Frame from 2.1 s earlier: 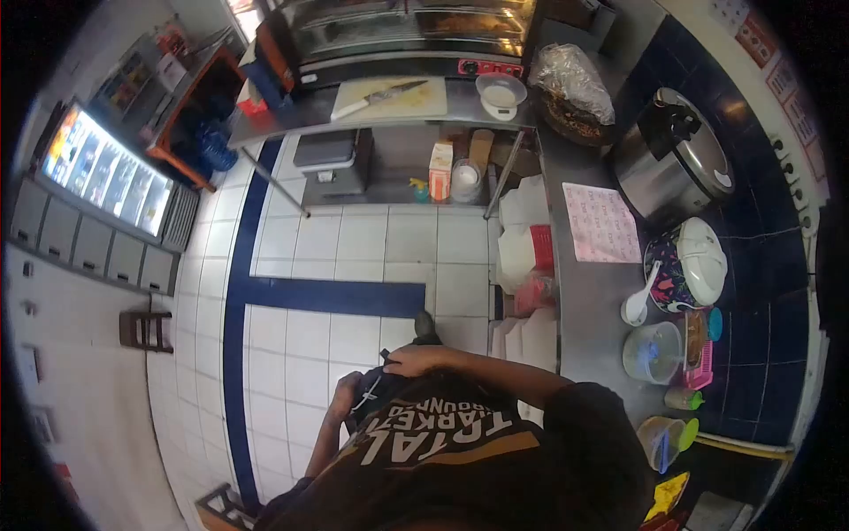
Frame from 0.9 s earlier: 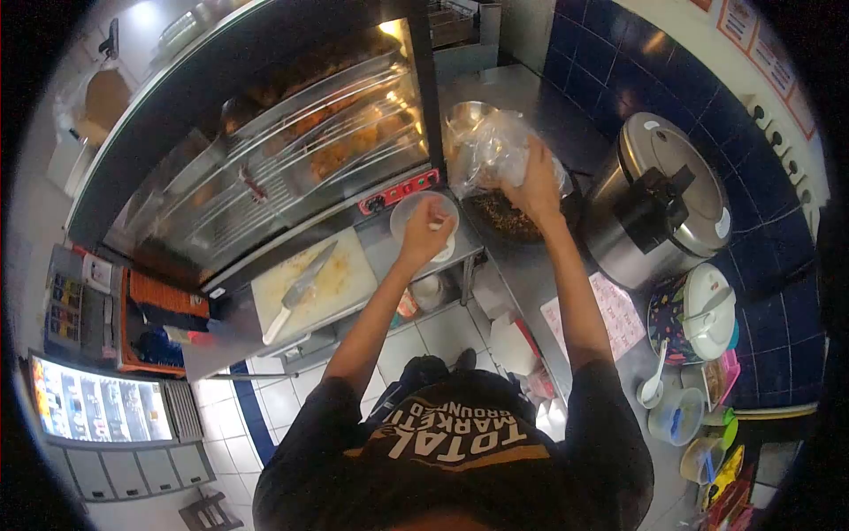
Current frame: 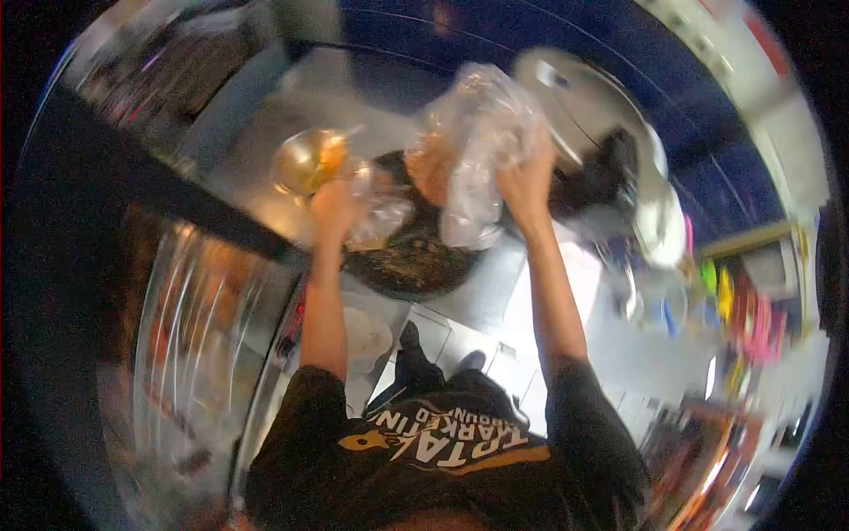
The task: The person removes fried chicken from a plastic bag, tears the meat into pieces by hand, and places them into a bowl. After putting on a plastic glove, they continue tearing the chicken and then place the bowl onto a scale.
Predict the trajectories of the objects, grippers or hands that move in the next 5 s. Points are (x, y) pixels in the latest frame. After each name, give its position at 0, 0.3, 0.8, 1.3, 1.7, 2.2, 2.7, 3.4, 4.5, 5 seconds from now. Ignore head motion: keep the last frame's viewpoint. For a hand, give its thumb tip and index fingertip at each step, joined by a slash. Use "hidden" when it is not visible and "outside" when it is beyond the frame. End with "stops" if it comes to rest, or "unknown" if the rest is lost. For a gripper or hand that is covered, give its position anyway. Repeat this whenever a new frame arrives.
large clear plastic bag: (471, 149) (579, 255) (673, 427) (691, 383) (696, 362) (696, 362) (697, 363) (712, 383) (674, 369) (667, 370)
small clear plastic bag: (371, 212) (365, 191) (552, 334) (630, 348) (628, 332) (622, 348) (633, 363) (637, 357) stops
left hand: (365, 198)/(347, 191) (381, 178)/(372, 165) (632, 356)/(626, 343) (670, 363)/(664, 360) (669, 361)/(662, 347) (669, 387)/(660, 382) (681, 394)/(679, 386) (720, 403)/(725, 386) (675, 371)/(680, 361) (659, 380)/(674, 344)
right hand: (501, 143)/(509, 114) (643, 279)/(665, 239) (706, 434)/(719, 421) (716, 381)/(727, 369) (705, 362)/(707, 351) (706, 315)/(698, 310) (716, 362)/(721, 350) (737, 362)/(741, 352) (682, 380)/(690, 365) (681, 390)/(687, 364)

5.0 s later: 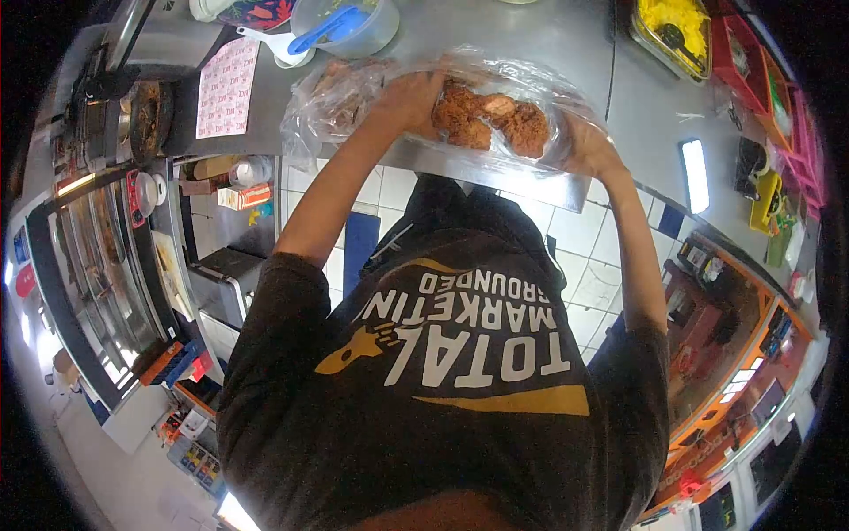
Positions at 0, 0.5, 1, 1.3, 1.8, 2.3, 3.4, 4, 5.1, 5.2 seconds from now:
large clear plastic bag: (494, 117) (481, 94) (490, 93) (490, 93) (490, 93) (490, 93) (490, 93) (508, 103) (510, 96) (502, 96)
chunky fried chicken piece: (527, 129) (527, 129) (527, 129) (527, 129) (527, 129) (527, 129) (527, 129) (518, 120) (620, 32) (602, 19)
left hand: (434, 133)/(445, 58) (459, 118)/(467, 85) (239, 313)/(205, 298) (195, 324)/(187, 324) (170, 282)/(170, 285) (136, 304)/(136, 304) (316, 324)/(319, 322) (476, 118)/(498, 65) (500, 156)/(496, 125) (502, 170)/(497, 143)
right hand: (551, 162)/(555, 104) (530, 74)/(546, 71) (192, 303)/(194, 313) (176, 303)/(183, 308) (166, 272)/(168, 275) (139, 281)/(144, 283) (404, 262)/(424, 241) (510, 134)/(537, 110) (642, 32)/(616, 19) (620, 15)/(597, 6)

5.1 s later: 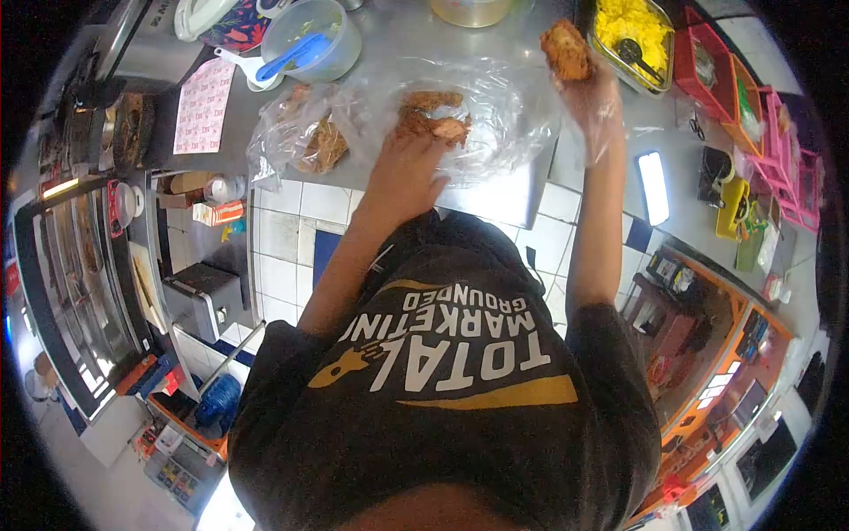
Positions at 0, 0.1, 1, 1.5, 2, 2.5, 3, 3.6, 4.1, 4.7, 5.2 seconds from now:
large clear plastic bag: (458, 119) (450, 119) (466, 140) (461, 139) (461, 145) (479, 139) (481, 139) (473, 145) (491, 136) stops
black mesh food cover: hidden hidden hidden hidden hidden hidden hidden outside hidden (665, 18) (638, 37)
chunky fried chicken piece: (566, 50) (552, 39) (503, 49) stops
elongated fried chicken piece: (414, 123) (414, 123) (411, 138) (427, 129) (553, 116) (613, 92) (568, 47) (538, 88) (537, 95) stops
left hand: (444, 177)/(440, 148) (447, 191)/(442, 164) (384, 162)/(373, 122) (384, 156)/(377, 131) (408, 153)/(402, 128) (429, 163)/(411, 122) (415, 164)/(400, 129) (427, 147)/(415, 120) unknown
right hand: (589, 49)/(564, 37) (570, 33)/(548, 26) (408, 168)/(418, 137) (447, 133)/(448, 129) (584, 143)/(554, 132) (604, 101)/(592, 96) (572, 67)/(583, 55) (532, 98)/(553, 98) (626, 137)/(626, 138) (654, 82)/(641, 73) (643, 118)/(632, 106)

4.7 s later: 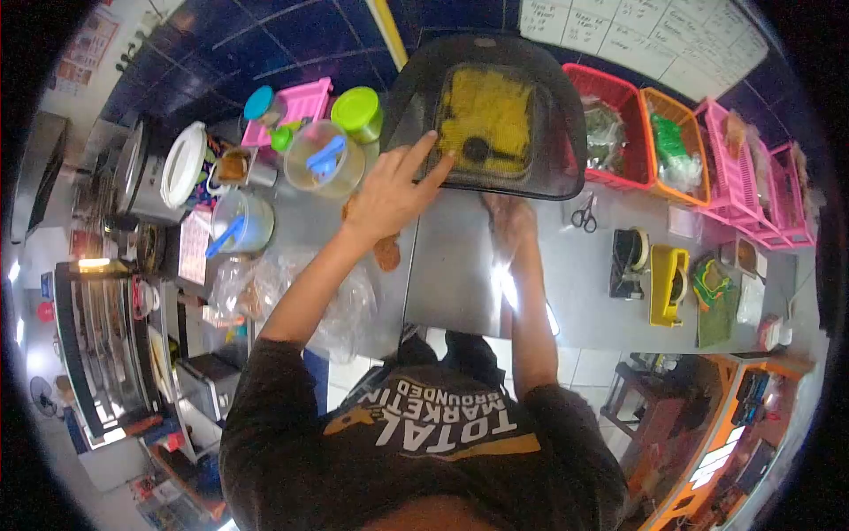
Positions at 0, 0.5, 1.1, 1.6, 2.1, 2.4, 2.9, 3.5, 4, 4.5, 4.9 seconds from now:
large clear plastic bag: (332, 303) (332, 303) (317, 302) (332, 298) (317, 305) (323, 305) (317, 314) (315, 312) (313, 314) (306, 319) (315, 297)
black mesh food cover: (484, 117) (482, 147) (458, 165) stops
slim fried chicken piece: (316, 290) (316, 290) (316, 290) (307, 296) (396, 265) (399, 248) (390, 262) (397, 276) stops
small round fried chicken piece: (310, 312) (310, 312) (310, 312) (310, 312) (310, 312) (310, 312) (310, 312) (308, 309) (389, 300) (420, 282) (420, 282)
left hand: (430, 186)/(454, 153) (444, 224)/(471, 188) (291, 310)/(290, 300) (292, 323)/(286, 313) (283, 311)/(280, 297) (287, 315)/(284, 302) (277, 315)/(272, 298) (273, 309)/(269, 289) (277, 309)/(273, 291) (269, 311)/(269, 295) (272, 283)/(265, 264)
right hand: (512, 191)/(501, 185) (501, 238)/(494, 226) (310, 321)/(308, 314) (316, 305)/(322, 293) (377, 290)/(403, 290) (385, 263)/(405, 257) (366, 271)/(370, 260) (307, 318)/(305, 308) (384, 312)/(382, 286) (395, 309)/(411, 293) (324, 286)/(330, 283)

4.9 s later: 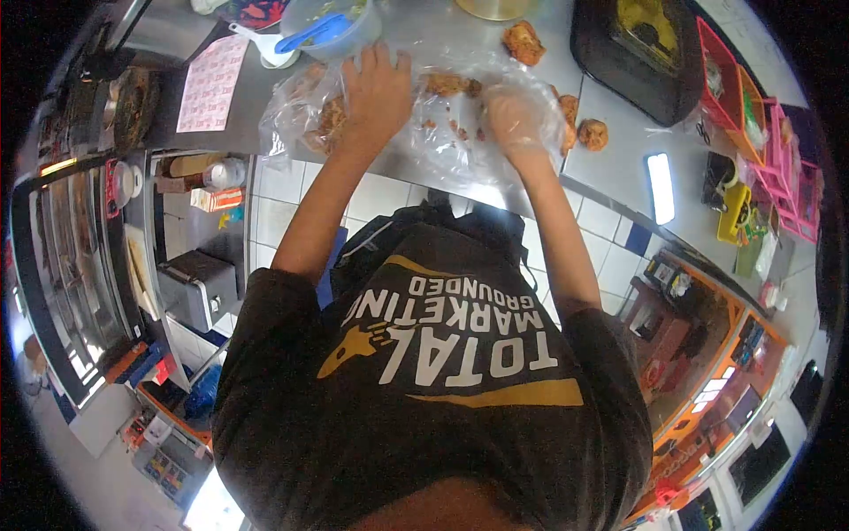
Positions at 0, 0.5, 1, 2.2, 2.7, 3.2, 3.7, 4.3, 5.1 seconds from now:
large clear plastic bag: (475, 119) (461, 105) (461, 118) (425, 131) (425, 131) (425, 131) (425, 131) hidden hidden
small clear plastic bag: (308, 113) (308, 113) (308, 113) (331, 109) (349, 103) (331, 105) (482, 156) (460, 151) (474, 148)
flat crispy fried chicken piece: (451, 85) (439, 83) (460, 130) (427, 35) stops
left hand: (406, 90)/(403, 61) (396, 74)/(387, 58) (429, 70)/(422, 55) (297, 121)/(277, 93) (300, 82)/(298, 72) (260, 52)/(274, 31) (453, 113)/(451, 109) (425, 89)/(424, 79) (400, 152)/(420, 95)
right hand: (486, 108)/(490, 107) (454, 90)/(464, 86) (496, 134)/(491, 146) (351, 96)/(360, 57) (351, 127)/(367, 87) (501, 139)/(526, 125) (497, 140)/(518, 114) (441, 154)/(448, 131) (478, 119)/(474, 109)

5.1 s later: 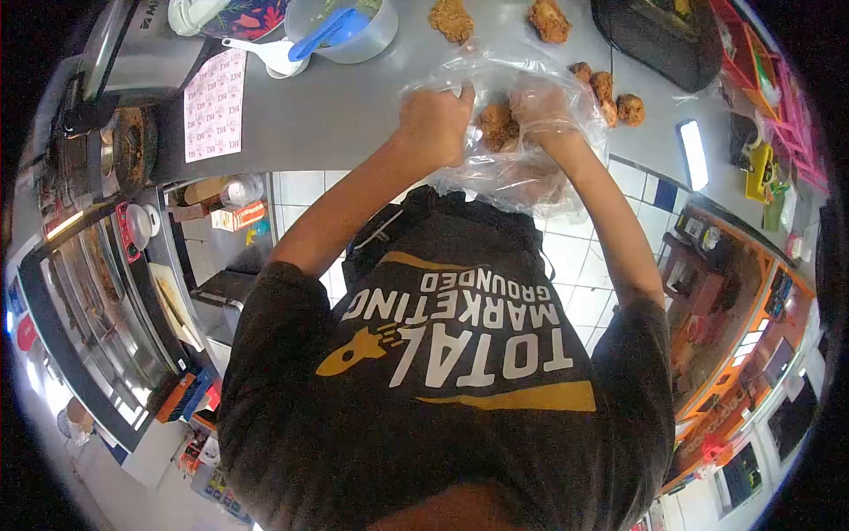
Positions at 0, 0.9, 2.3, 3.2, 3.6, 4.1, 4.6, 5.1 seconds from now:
fried chicken drumstick: (499, 126) (549, 82) (379, 96) stops
fried chicken drumstick: hidden hidden (547, 131) (550, 135) (577, 120) (390, 97) (398, 99) (397, 74)
left hand: (453, 152)/(464, 89) (466, 179)/(460, 141) (496, 118)/(518, 66) (489, 109)/(491, 64) (498, 139)/(499, 94) (520, 179)/(522, 150) (513, 178)/(515, 145) (523, 184)/(513, 141)
right hand: (521, 106)/(516, 96) (583, 103)/(597, 92) (554, 132)/(566, 117) (577, 161)/(576, 148) (595, 148)/(597, 140) (399, 113)/(402, 118) (383, 118)/(403, 119) (362, 103)/(371, 77)

